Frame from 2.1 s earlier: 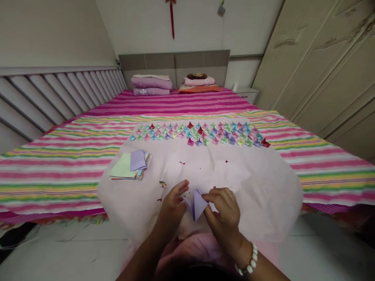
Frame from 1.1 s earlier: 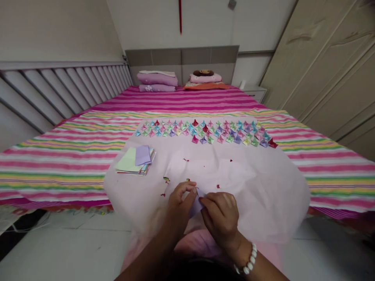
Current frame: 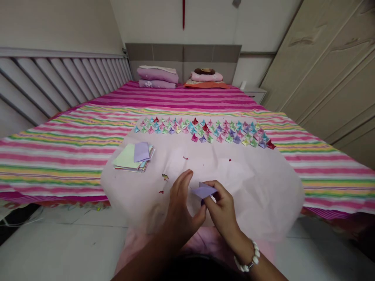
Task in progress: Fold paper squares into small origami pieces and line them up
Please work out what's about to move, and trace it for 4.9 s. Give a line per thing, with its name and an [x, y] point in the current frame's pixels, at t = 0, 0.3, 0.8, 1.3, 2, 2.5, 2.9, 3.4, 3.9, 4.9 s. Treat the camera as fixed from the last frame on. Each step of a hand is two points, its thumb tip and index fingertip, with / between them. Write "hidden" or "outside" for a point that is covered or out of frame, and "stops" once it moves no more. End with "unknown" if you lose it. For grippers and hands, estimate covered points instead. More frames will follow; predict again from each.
folded lavender origami paper: [203, 192] [204, 192] [202, 193] [202, 194] [209, 186] [210, 194] [212, 196] [212, 196] [205, 183] [200, 196]
left hand: [199, 203]/[192, 175] [195, 197]/[189, 185] [199, 197]/[201, 184] [193, 198]/[204, 189] [199, 192]/[202, 182] [203, 195]/[207, 190] [204, 197]/[206, 195] [204, 199]/[205, 199] [203, 191]/[201, 195] [204, 188]/[199, 192]
right hand: [204, 193]/[201, 189] [204, 192]/[201, 188] [204, 194]/[197, 187] [207, 192]/[201, 188] [208, 188]/[205, 184] [206, 198]/[208, 191] [206, 198]/[205, 191] [207, 198]/[204, 189] [205, 194]/[202, 188] [199, 197]/[202, 199]

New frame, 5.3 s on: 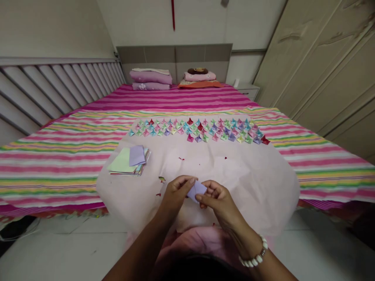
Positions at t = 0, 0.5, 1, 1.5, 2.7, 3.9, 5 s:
folded lavender origami paper: [197, 191] [198, 189] [199, 190] [199, 187] [205, 201] [200, 194] [195, 189]
left hand: [196, 180]/[194, 184] [195, 190]/[192, 189] [195, 191]/[198, 188] [199, 191]/[196, 189] [200, 207]/[201, 207] [195, 189]/[196, 193] [191, 182]/[195, 181]
right hand: [195, 195]/[198, 190] [199, 193]/[197, 181] [202, 191]/[201, 187] [202, 192]/[203, 186] [206, 201]/[206, 196] [205, 193]/[203, 189] [203, 187]/[203, 189]

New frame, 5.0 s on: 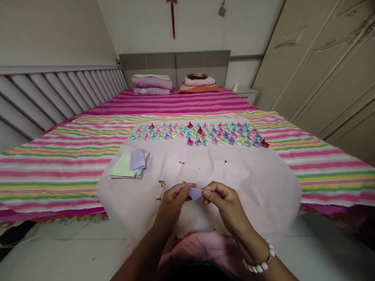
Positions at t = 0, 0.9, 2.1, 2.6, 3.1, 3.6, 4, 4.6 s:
folded lavender origami paper: [195, 193] [201, 197] [204, 191] [201, 190] [201, 192] [198, 194] [198, 189] [199, 193]
left hand: [191, 186]/[195, 185] [196, 196]/[196, 201] [203, 202]/[209, 193] [198, 190]/[197, 189] [201, 186]/[200, 192] [197, 184]/[196, 193] [197, 192]/[193, 188] [201, 196]/[196, 192]
right hand: [203, 191]/[203, 193] [203, 193]/[199, 195] [204, 190]/[203, 187] [200, 193]/[198, 191] [194, 195]/[198, 199] [194, 196]/[197, 206] [197, 194]/[199, 194] [198, 196]/[203, 190]

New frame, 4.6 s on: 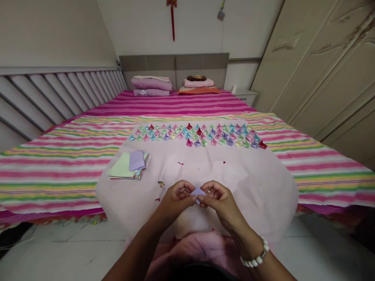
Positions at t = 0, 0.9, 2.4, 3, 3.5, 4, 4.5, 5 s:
right hand: [197, 197]/[201, 190] [198, 197]/[201, 194] [201, 196]/[201, 197] [201, 194]/[200, 194] [202, 196]/[203, 192] [201, 198]/[202, 188] [200, 196]/[202, 195] [203, 200]/[201, 199]

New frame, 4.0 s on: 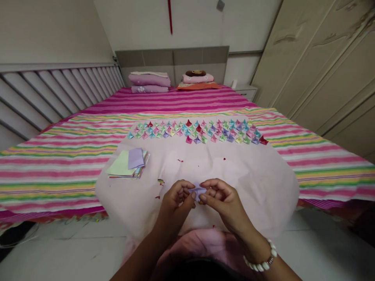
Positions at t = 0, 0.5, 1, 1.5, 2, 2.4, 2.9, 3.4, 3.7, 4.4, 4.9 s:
folded lavender origami paper: [197, 192] [198, 194] [198, 197] [199, 199] [199, 198] [199, 198] [197, 196] [196, 195] [195, 190] [196, 184] [200, 191]
left hand: [195, 193]/[195, 190] [199, 195]/[200, 190] [203, 199]/[195, 186] [198, 199]/[196, 191] [201, 201]/[197, 192] [203, 203]/[196, 192] [200, 201]/[194, 190] [200, 201]/[195, 189] [198, 193]/[193, 187] [197, 186]/[197, 190] [197, 191]/[202, 197]
right hand: [201, 196]/[202, 186] [200, 194]/[202, 193] [203, 197]/[200, 197] [208, 201]/[197, 203] [210, 199]/[197, 204] [203, 199]/[203, 197] [206, 195]/[202, 198] [198, 199]/[200, 200] [199, 191]/[199, 195] [200, 190]/[199, 189] [200, 192]/[198, 191]

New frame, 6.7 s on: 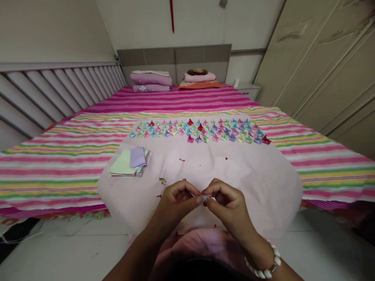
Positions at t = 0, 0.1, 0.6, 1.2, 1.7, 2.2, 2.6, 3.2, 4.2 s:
folded lavender origami paper: [203, 197] [200, 195] [197, 193] [199, 196] [198, 195] [199, 194] [197, 192] [198, 173] [194, 148]
left hand: [204, 197]/[200, 196] [204, 197]/[199, 191] [200, 196]/[200, 190] [193, 197]/[204, 190] [193, 195]/[202, 190] [197, 196]/[202, 195] [197, 192]/[199, 192] [200, 169]/[198, 175] [193, 144]/[193, 152]
right hand: [204, 198]/[204, 195] [203, 198]/[203, 186] [202, 195]/[202, 193] [201, 196]/[202, 192] [198, 200]/[201, 194] [199, 197]/[202, 193] [199, 193]/[201, 196] [199, 168]/[203, 174] [195, 143]/[198, 149]

